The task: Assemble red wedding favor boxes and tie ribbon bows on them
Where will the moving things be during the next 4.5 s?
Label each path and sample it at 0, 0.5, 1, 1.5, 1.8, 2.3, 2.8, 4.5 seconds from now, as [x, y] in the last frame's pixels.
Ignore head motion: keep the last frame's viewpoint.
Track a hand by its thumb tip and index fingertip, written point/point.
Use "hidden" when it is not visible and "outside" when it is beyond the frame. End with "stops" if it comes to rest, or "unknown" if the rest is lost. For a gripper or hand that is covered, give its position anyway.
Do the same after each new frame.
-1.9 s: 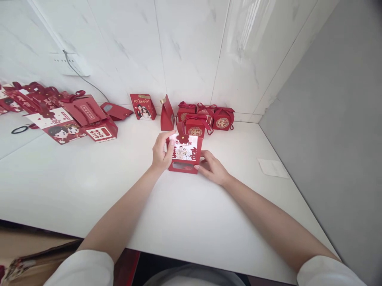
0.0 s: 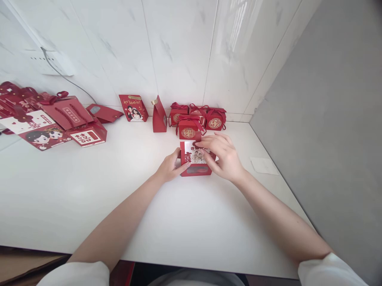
red favor box with white illustrated front and flower: [195, 158] [196, 158] [196, 157] [192, 147] [191, 147] [179, 155] [177, 152] [172, 158]
left hand: [191, 163]/[189, 152] [190, 163]/[189, 152] [189, 162]/[189, 152] [180, 150]/[182, 146] [180, 151]/[183, 147] [172, 144]/[179, 146] [171, 144]/[178, 144] [157, 137]/[162, 138]
right hand: [204, 151]/[196, 147] [206, 149]/[201, 149] [205, 147]/[202, 146] [200, 150]/[197, 143] [202, 149]/[197, 143] [206, 148]/[204, 139] [203, 149]/[200, 141] [196, 162]/[190, 150]

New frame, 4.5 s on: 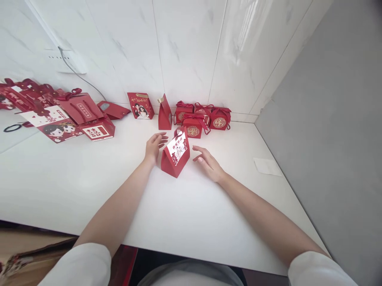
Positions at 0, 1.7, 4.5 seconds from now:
right hand: [199, 159]/[194, 147] [197, 164]/[196, 154] [194, 162]/[191, 155]

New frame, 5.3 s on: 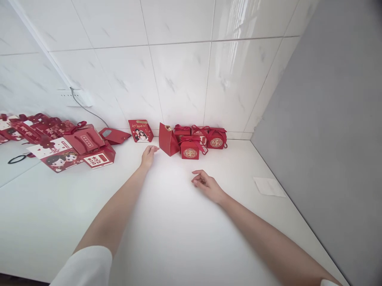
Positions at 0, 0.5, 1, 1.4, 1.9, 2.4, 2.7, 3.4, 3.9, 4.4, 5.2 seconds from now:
plain red triangular favor box with gold strap: [168, 141] [168, 140] [178, 159] [191, 175] [196, 181] [198, 184] [194, 177] [194, 177] [196, 175] [194, 165] [195, 165]
left hand: [155, 146]/[157, 148] [174, 146]/[157, 130] [181, 170]/[164, 145] [186, 173]/[185, 164] [192, 181]/[194, 171] [192, 181]/[196, 173] [190, 175]/[189, 168] [192, 176]/[190, 167] [193, 178]/[191, 166] [181, 166]/[187, 160] [182, 167]/[188, 163]
right hand: [195, 181]/[193, 175] [195, 182]/[193, 175] [197, 180]/[198, 166] [208, 170]/[208, 162] [213, 176]/[210, 171] [219, 181]/[220, 180] [214, 170]/[211, 167] [206, 165]/[207, 164] [204, 171]/[203, 162] [206, 174]/[202, 161] [208, 174]/[203, 162]

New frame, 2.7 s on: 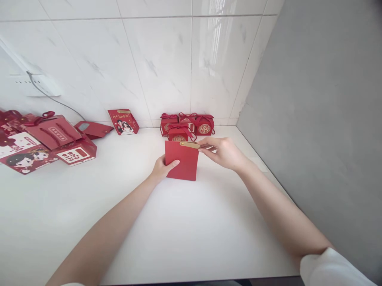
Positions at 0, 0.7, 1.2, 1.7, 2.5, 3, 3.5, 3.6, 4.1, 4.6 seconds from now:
plain red triangular favor box with gold strap: [181, 160] [182, 161] [183, 160] [181, 151] [183, 151] [183, 151] [183, 151] [183, 151] [183, 151] [186, 147]
left hand: [178, 161]/[177, 155] [180, 162]/[178, 155] [182, 163]/[179, 153] [168, 153]/[174, 148] [169, 153]/[176, 150] [170, 153]/[176, 152] [169, 153]/[176, 151] [169, 153]/[176, 152] [169, 153]/[176, 152] [176, 157]/[170, 146]
right hand: [200, 150]/[197, 148] [193, 147]/[194, 147] [191, 153]/[190, 146] [194, 158]/[190, 147] [195, 157]/[191, 148] [194, 158]/[190, 149] [193, 159]/[190, 151] [193, 160]/[190, 151] [193, 159]/[190, 151] [193, 159]/[197, 148]

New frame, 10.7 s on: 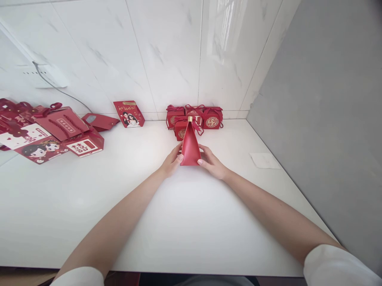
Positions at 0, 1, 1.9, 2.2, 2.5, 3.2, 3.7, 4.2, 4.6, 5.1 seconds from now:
plain red triangular favor box with gold strap: [190, 147] [186, 138] [191, 145] [191, 144] [190, 143] [185, 153] [188, 149] [188, 151] stops
left hand: [183, 154]/[186, 141] [174, 146]/[180, 141] [182, 150]/[184, 145] [180, 148]/[183, 142] [174, 145]/[186, 144] [169, 142]/[171, 134] [174, 147]/[183, 142] stops
right hand: [198, 160]/[196, 145] [199, 157]/[201, 139] [204, 148]/[198, 143] [203, 148]/[199, 145] [204, 148]/[200, 143] [197, 166]/[198, 141] [198, 160]/[200, 144] [197, 162]/[204, 138] [196, 166]/[203, 139] [196, 166]/[202, 143]

